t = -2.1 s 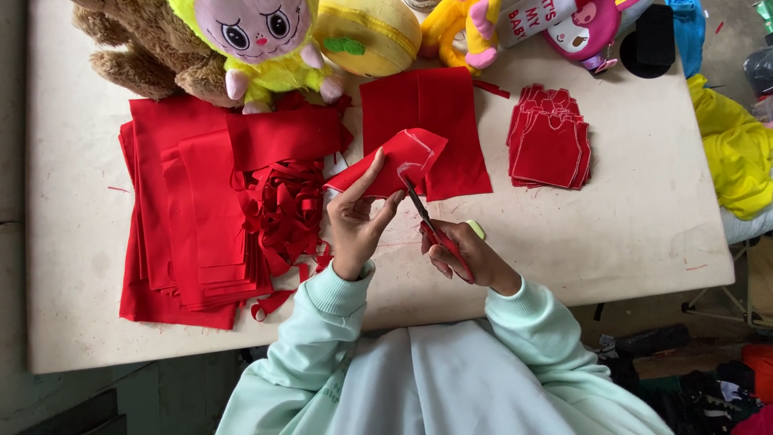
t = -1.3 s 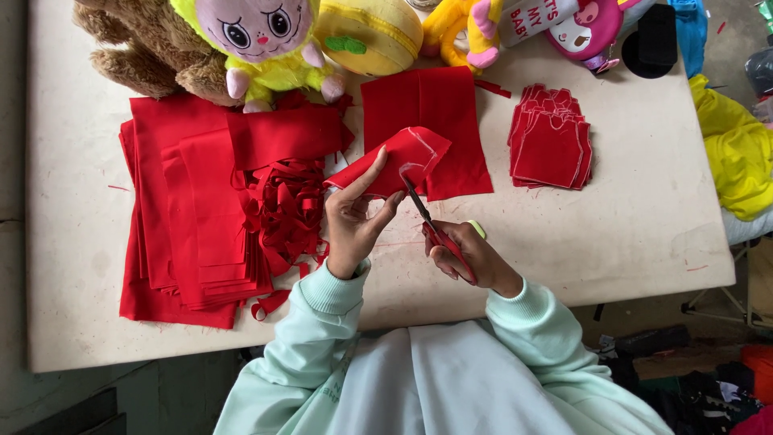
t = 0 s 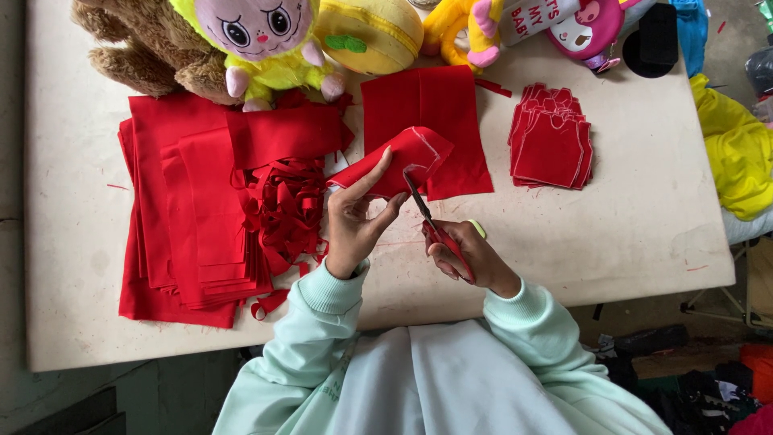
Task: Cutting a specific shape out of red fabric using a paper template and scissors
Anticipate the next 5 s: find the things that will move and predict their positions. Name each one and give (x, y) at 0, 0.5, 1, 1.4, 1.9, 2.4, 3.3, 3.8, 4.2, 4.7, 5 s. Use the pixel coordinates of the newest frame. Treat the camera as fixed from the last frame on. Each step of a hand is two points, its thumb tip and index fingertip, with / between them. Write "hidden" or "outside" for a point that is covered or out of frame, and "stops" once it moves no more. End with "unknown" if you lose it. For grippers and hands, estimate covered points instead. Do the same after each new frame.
red fabric piece with white outline: (394, 162) (397, 167) (396, 166) (393, 169) (386, 161) (388, 162) (395, 175) (405, 183) (405, 184) (412, 198) (411, 207)
red-handled scissors: (435, 226) (434, 227) (433, 226) (433, 225) (436, 224) (438, 222) (440, 219) (447, 226) (449, 227) (454, 241) (460, 249)
left hand: (407, 196)/(387, 152) (414, 203)/(395, 156) (414, 201)/(394, 155) (401, 198)/(385, 160) (395, 192)/(369, 155) (388, 200)/(357, 166) (390, 218)/(366, 185) (392, 223)/(374, 194) (396, 226)/(375, 193) (401, 227)/(387, 195) (398, 216)/(396, 179)
right hand: (425, 247)/(428, 256) (430, 249)/(422, 252) (428, 248)/(425, 252) (428, 246)/(422, 250) (433, 242)/(422, 246) (438, 239)/(424, 246) (442, 235)/(426, 249) (440, 231)/(433, 255) (440, 229)/(439, 256) (438, 232)/(440, 262) (438, 242)/(443, 268)

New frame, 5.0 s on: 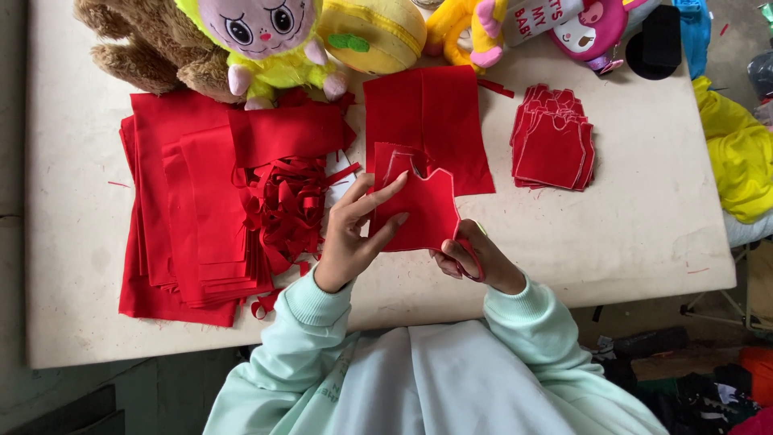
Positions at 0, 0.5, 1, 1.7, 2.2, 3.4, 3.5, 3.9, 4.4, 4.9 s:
red fabric piece with white outline: (413, 205) (417, 209) (415, 208) (408, 212) (409, 213) (410, 214) (410, 215) (413, 215) (413, 214) (428, 179)
red-handled scissors: (461, 248) (464, 244) (461, 244) (453, 242) (453, 242) (450, 239) (450, 239) (451, 238) (451, 237) (461, 228)
left hand: (401, 214)/(399, 177) (406, 216)/(406, 177) (404, 216)/(402, 178) (403, 210)/(396, 170) (405, 211)/(393, 169) (409, 213)/(399, 170) (409, 213)/(399, 170) (414, 216)/(405, 172) (412, 215)/(401, 172) (391, 204)/(381, 166)
right hand: (440, 240)/(445, 267) (447, 242)/(442, 247) (445, 238)/(437, 251) (435, 239)/(427, 254) (433, 237)/(427, 255) (434, 238)/(424, 242) (433, 237)/(422, 244) (435, 233)/(423, 245) (434, 232)/(428, 248) (455, 205)/(432, 239)

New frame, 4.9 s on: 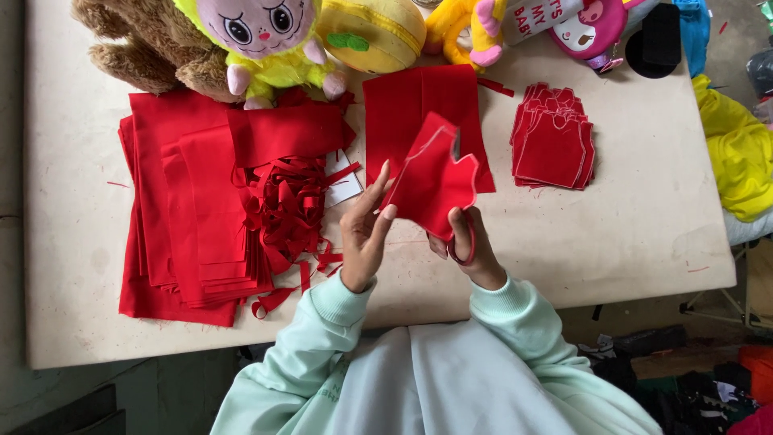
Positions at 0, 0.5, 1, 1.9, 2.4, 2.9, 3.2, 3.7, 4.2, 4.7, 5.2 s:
red fabric piece with white outline: (429, 180) (413, 173) (384, 180) (383, 180) (385, 180) (384, 180) (383, 178) (387, 176) (402, 165) (402, 165) (371, 155)
red-handled scissors: (461, 228) (451, 224) (445, 216) (450, 213) (450, 212) (449, 210) (449, 208) (449, 205) (436, 198) (424, 214) (432, 221)
left hand: (391, 205)/(381, 167) (405, 202)/(388, 170) (390, 194)/(377, 163) (388, 195)/(379, 164) (389, 196)/(382, 165) (389, 196)/(382, 164) (389, 195)/(381, 163) (384, 185)/(372, 150) (370, 184)/(358, 166) (373, 173)/(378, 151) (381, 171)/(353, 143)
right hand: (456, 206)/(432, 240) (446, 221)/(424, 250) (442, 233)/(425, 239) (445, 228)/(433, 236) (446, 227)/(433, 234) (446, 226)/(434, 236) (445, 223)/(436, 238) (444, 214)/(437, 238) (429, 198)/(421, 223) (417, 225)/(414, 241) (430, 238)/(413, 243)

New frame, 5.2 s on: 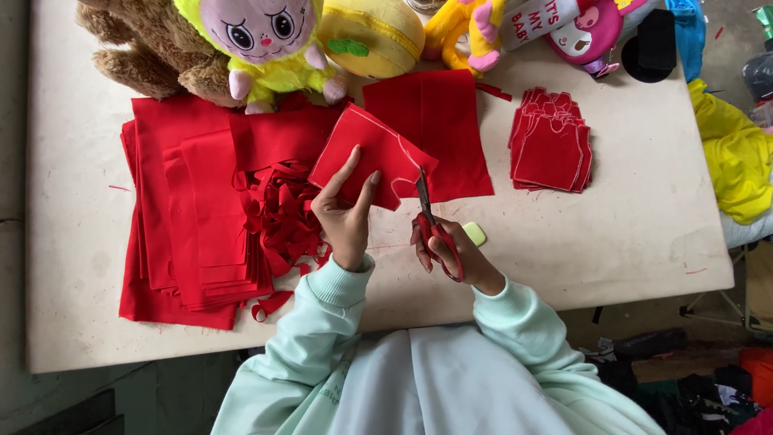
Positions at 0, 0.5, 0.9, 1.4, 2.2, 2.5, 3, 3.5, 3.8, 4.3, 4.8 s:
red fabric piece with white outline: (371, 158) (369, 168) (376, 173) (366, 164) (355, 159) (355, 159) (357, 158) (366, 163) (364, 160) (360, 159) (371, 166)
red-handled scissors: (431, 224) (435, 218) (437, 215) (439, 223) (444, 225) stops
left hand: (381, 174)/(353, 147) (388, 188)/(363, 166) (389, 196)/(362, 176) (384, 183)/(349, 155) (379, 188)/(348, 153) (379, 187)/(347, 152) (379, 188)/(346, 152) (387, 193)/(357, 156) (384, 193)/(356, 155) (382, 191)/(352, 154) (390, 197)/(363, 162)
right hand: (429, 241)/(412, 246) (438, 232)/(412, 246) (442, 232)/(415, 249) (437, 243)/(426, 251) (444, 247)/(441, 255) (443, 244)/(442, 254) (438, 240)/(444, 255) (452, 249)/(438, 254) (452, 248)/(442, 257) (448, 246)/(445, 256) (453, 249)/(438, 254)

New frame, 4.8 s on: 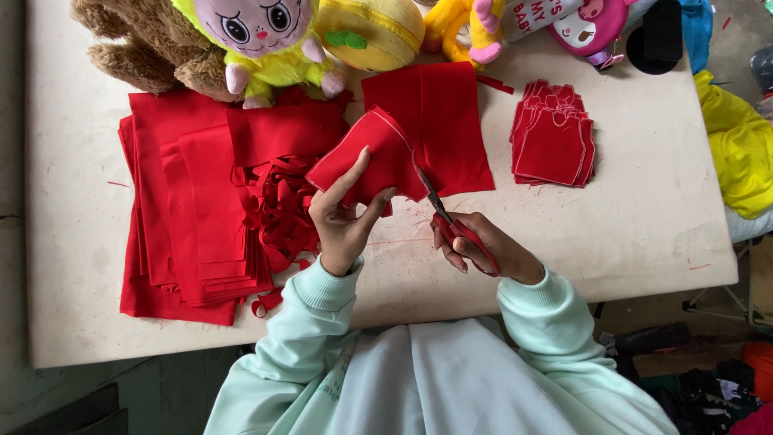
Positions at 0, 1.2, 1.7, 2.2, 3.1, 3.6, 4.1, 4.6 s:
red fabric piece with white outline: (370, 161) (371, 160) (369, 159) (381, 168) (385, 170) (383, 169) (383, 176) (388, 176)
left hand: (389, 192)/(362, 156) (389, 192)/(363, 156) (389, 191)/(360, 154) (398, 196)/(372, 160) (405, 198)/(375, 163) (405, 196)/(370, 159) (407, 199)/(370, 168) (412, 201)/(376, 167)
right hand: (453, 244)/(438, 250) (450, 239)/(440, 247) (446, 236)/(442, 250) (454, 235)/(434, 246) (452, 230)/(428, 241) stops

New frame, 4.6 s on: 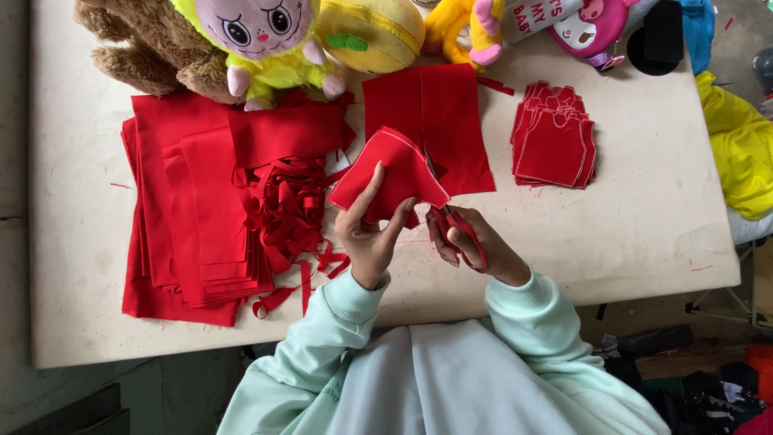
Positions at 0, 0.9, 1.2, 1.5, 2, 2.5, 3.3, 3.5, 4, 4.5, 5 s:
red fabric piece with white outline: (389, 178) (375, 169) (375, 167) (379, 170) (381, 170) (378, 169) (384, 173) (385, 173) (392, 176) stops
left hand: (413, 202)/(376, 168) (393, 187)/(362, 154) (394, 187)/(364, 150) (400, 189)/(370, 149) (400, 191)/(374, 148) (400, 190)/(373, 148) (405, 195)/(380, 150) (404, 195)/(379, 151) (408, 198)/(388, 152) stops

